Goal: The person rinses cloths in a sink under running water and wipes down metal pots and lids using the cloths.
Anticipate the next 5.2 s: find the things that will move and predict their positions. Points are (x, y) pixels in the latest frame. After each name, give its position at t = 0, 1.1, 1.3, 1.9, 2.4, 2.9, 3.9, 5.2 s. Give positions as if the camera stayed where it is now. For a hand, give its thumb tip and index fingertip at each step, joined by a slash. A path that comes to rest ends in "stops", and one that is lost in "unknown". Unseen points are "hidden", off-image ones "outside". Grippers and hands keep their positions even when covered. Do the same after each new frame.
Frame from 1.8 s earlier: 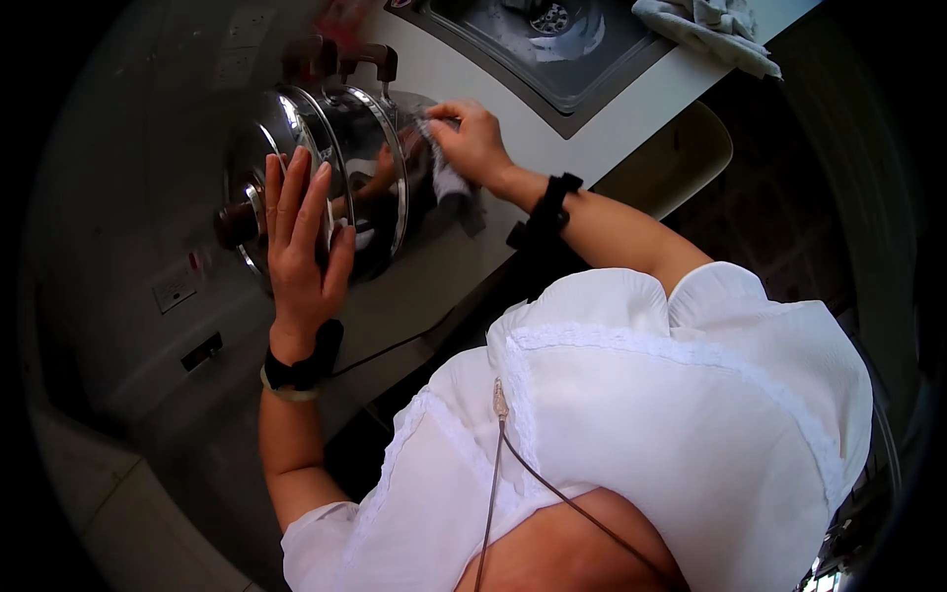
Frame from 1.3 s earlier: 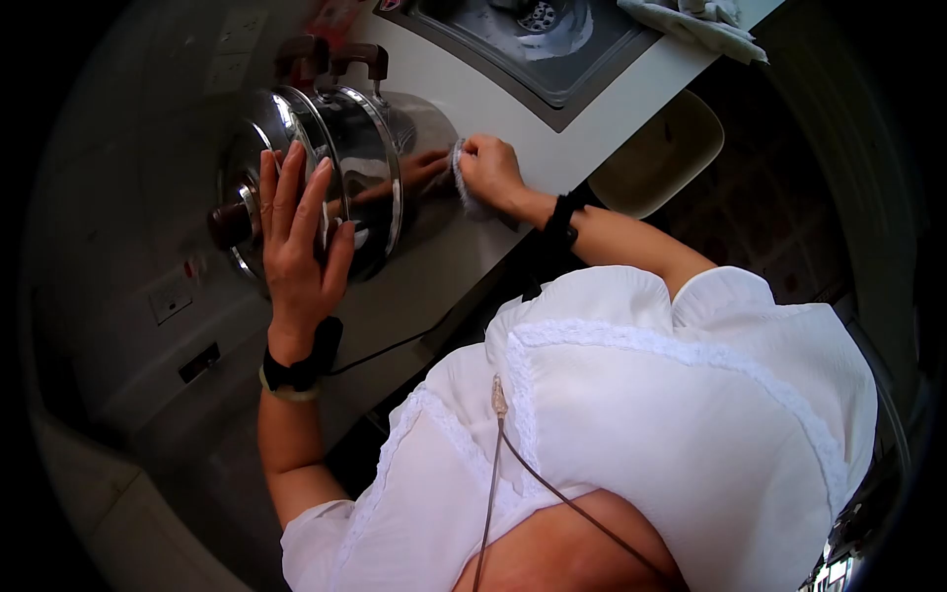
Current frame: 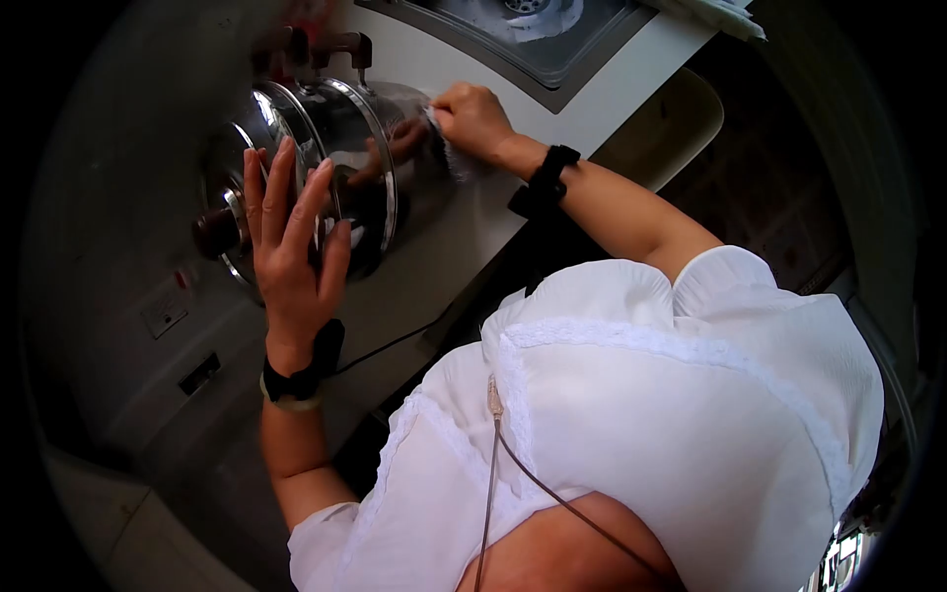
gray cloth: (450, 148) (452, 142) (443, 154) (435, 172) (459, 177) (458, 173) (431, 202) (472, 198)
left hand: (329, 218)/(329, 161) (317, 158)/(314, 118) (296, 153)/(280, 111) (327, 262)/(300, 216) (326, 241)/(301, 191) (329, 237)/(311, 186) (330, 232)/(311, 183) (329, 229)/(318, 182)
right hand: (435, 110)/(434, 104) (435, 111)/(425, 102) (440, 145)/(433, 124) (428, 130)/(423, 114) (456, 144)/(449, 136) (445, 128)/(440, 117) (435, 185)/(437, 172) (467, 158)/(470, 155)

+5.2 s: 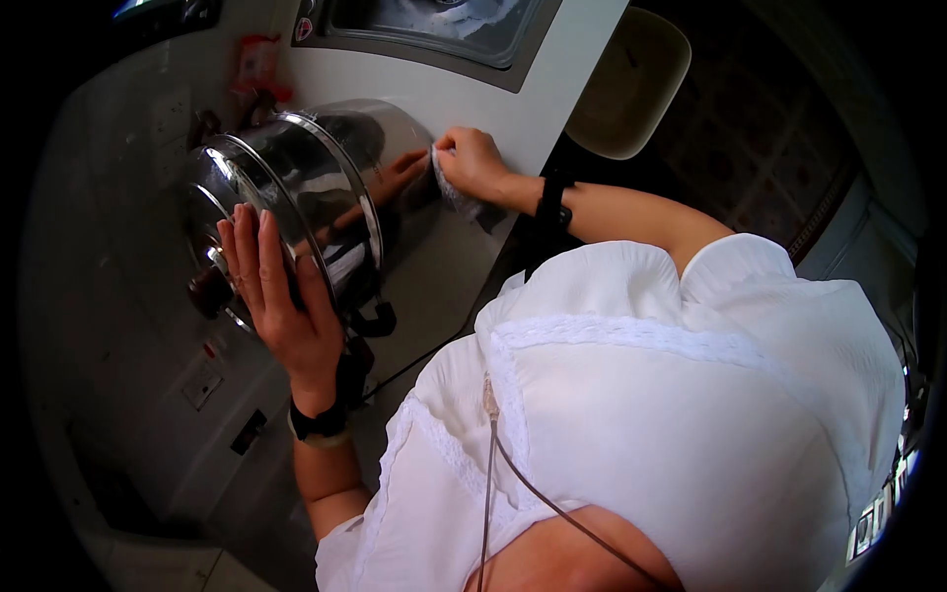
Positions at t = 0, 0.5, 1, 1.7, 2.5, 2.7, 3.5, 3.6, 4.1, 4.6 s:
stainless steel steamer pot with lid: (306, 210) (300, 223) (284, 239) (286, 274) (305, 275) (314, 259) (308, 261) (306, 259) stops
gray cloth: (456, 189) (441, 191) (433, 221) (437, 277) (411, 227) (433, 221) (417, 239) (431, 246) (422, 256) (412, 245)
left hand: (297, 252)/(270, 209) (289, 256)/(260, 216) (291, 266)/(270, 234) (430, 305)/(402, 285) (397, 241)/(399, 249) (414, 240)/(416, 239) (408, 256)/(396, 255) (407, 254)/(396, 253) (392, 269)/(389, 271) (384, 263)/(384, 260)
right hand: (437, 151)/(441, 148) (433, 158)/(438, 149) (419, 187)/(424, 176) (420, 239)/(412, 232) (238, 321)/(202, 347) (248, 310)/(218, 324) (266, 302)/(234, 324) (266, 300)/(234, 324) (260, 298)/(232, 323) (257, 295)/(228, 319)

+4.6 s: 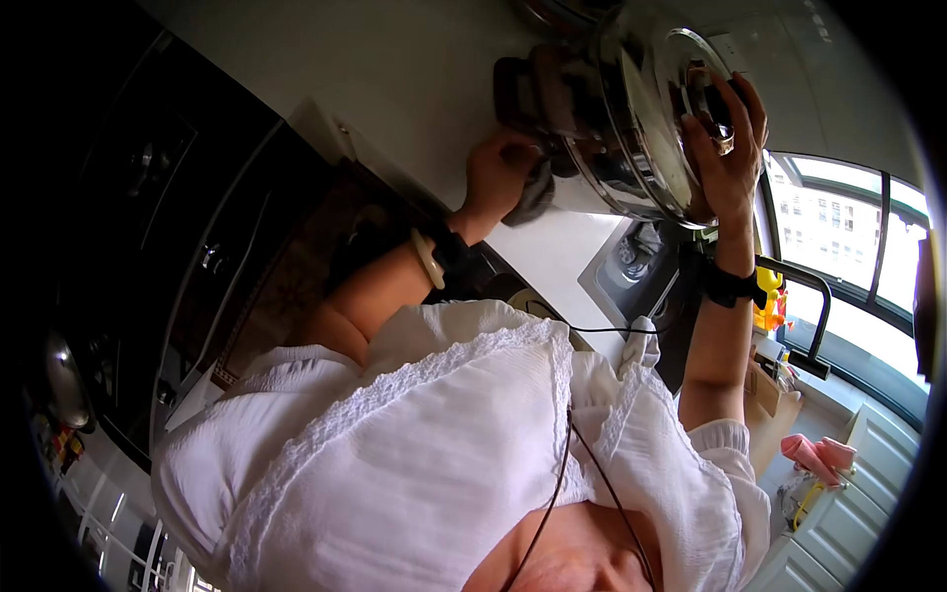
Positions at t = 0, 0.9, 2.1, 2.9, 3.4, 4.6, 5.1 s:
gray cloth: (533, 189) (533, 170) (522, 188) (506, 191) (507, 187) (493, 159) (495, 147)
left hand: (525, 143)/(525, 142) (516, 140)/(512, 135) (518, 141)/(516, 137) (506, 131)/(505, 126) (511, 126)/(505, 123) (513, 92)/(512, 98) (529, 84)/(527, 71)

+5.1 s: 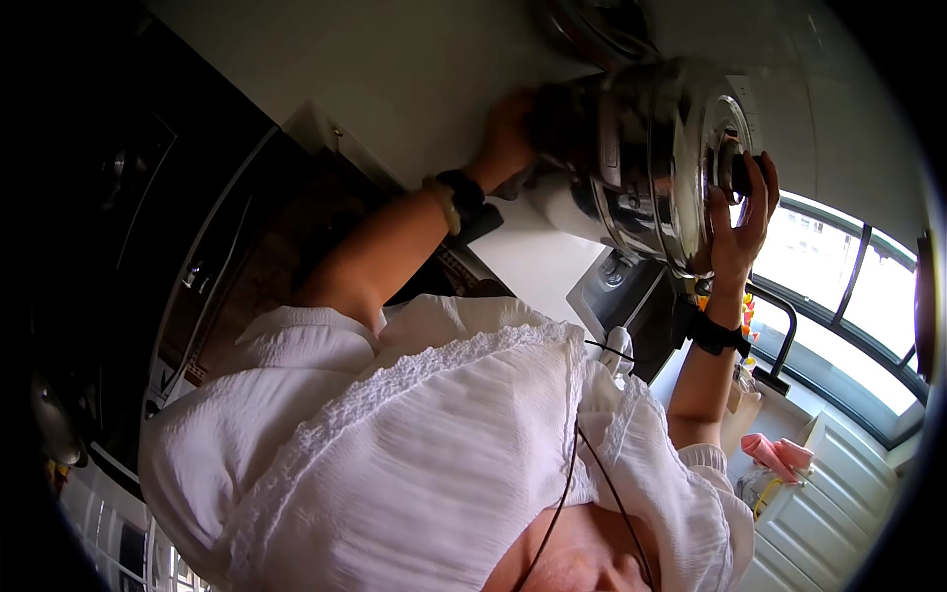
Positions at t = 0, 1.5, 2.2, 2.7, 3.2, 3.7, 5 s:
gray cloth: (515, 181) (528, 154) (526, 146) (480, 126) (525, 134) (482, 124) (490, 125)
left hand: (559, 120)/(559, 105) (571, 107)/(566, 99) (566, 103)/(564, 91) (572, 109)/(576, 103) (581, 88)/(584, 86) (555, 98)/(561, 98) (577, 130)/(573, 122)

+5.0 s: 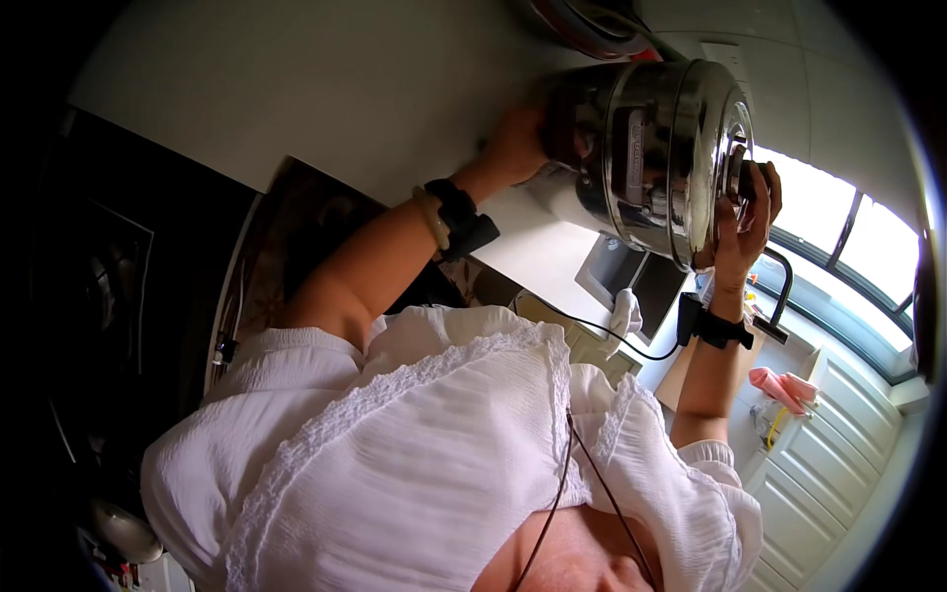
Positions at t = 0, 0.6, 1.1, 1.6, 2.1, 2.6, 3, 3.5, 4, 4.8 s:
stainless steel steamer pot with lid: (648, 157) (647, 157) (641, 153) (642, 152) (624, 157) (641, 151) stops
gray cloth: (488, 148) (489, 151) (532, 210) (544, 227) (537, 222) (594, 315) (673, 397) (662, 359) (656, 308) (681, 309)
white cloth: (624, 317) (624, 317) (624, 317) (624, 317) (624, 317) (624, 317) (624, 317) (624, 317) (635, 329) (695, 369)
left hand: (582, 146)/(576, 134) (577, 154)/(578, 145) (524, 178)/(524, 172) (530, 192)/(530, 187) (512, 187)/(516, 168) (592, 281)/(604, 278) (681, 361)/(686, 363) (669, 327)/(672, 323) (657, 281)/(660, 279) (681, 288)/(685, 284)
right hand: (723, 195)/(751, 165) (725, 196)/(753, 165) (727, 198)/(754, 166) (725, 197)/(759, 174) (730, 202)/(773, 184) (728, 362)/(745, 341) (661, 453)/(673, 434) (625, 390)/(642, 373) (640, 337)/(643, 326) (707, 386)/(705, 377)

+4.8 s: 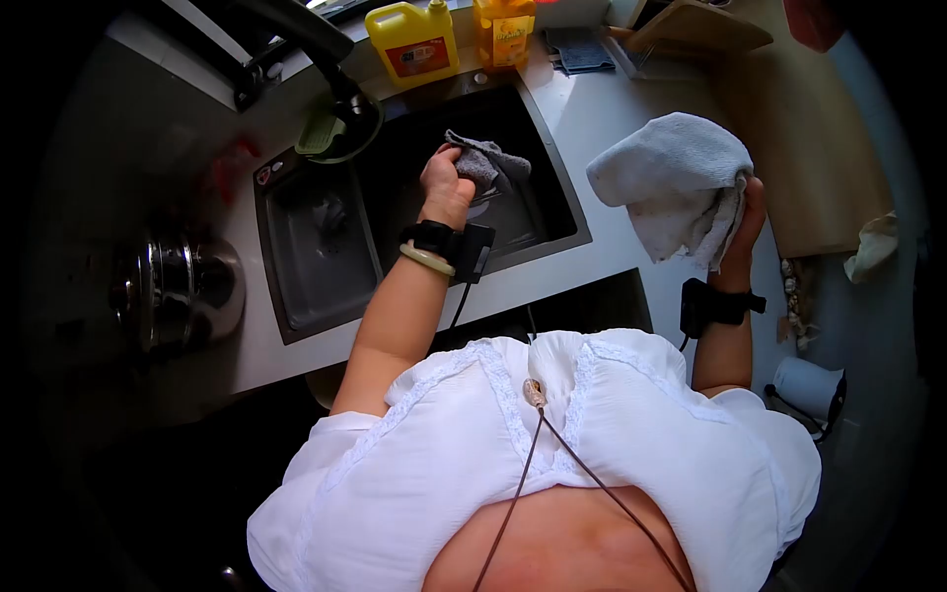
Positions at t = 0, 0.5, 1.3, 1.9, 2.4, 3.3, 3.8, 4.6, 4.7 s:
gray cloth: (488, 163) (524, 205) hidden hidden hidden hidden hidden hidden hidden
white cloth: (673, 184) (632, 123) (452, 180) (439, 155) (447, 142) (423, 135) (435, 140) hidden hidden
black faucet: (318, 47) (318, 47) (312, 51) (338, 70) stops
left hand: (457, 148)/(453, 137) (504, 147)/(505, 155) (369, 133)/(345, 108) (432, 134)/(434, 136) (449, 142)/(441, 134) (436, 145)/(432, 144) (430, 164)/(424, 159) (445, 145)/(436, 142) (439, 142)/(430, 140)
right hand: (748, 177)/(725, 166) (687, 101)/(665, 102) (456, 148)/(445, 154) (434, 136)/(421, 144) (438, 137)/(427, 144) (425, 143)/(420, 155) (428, 136)/(433, 137) (434, 138)/(420, 149) (434, 139)/(421, 151)

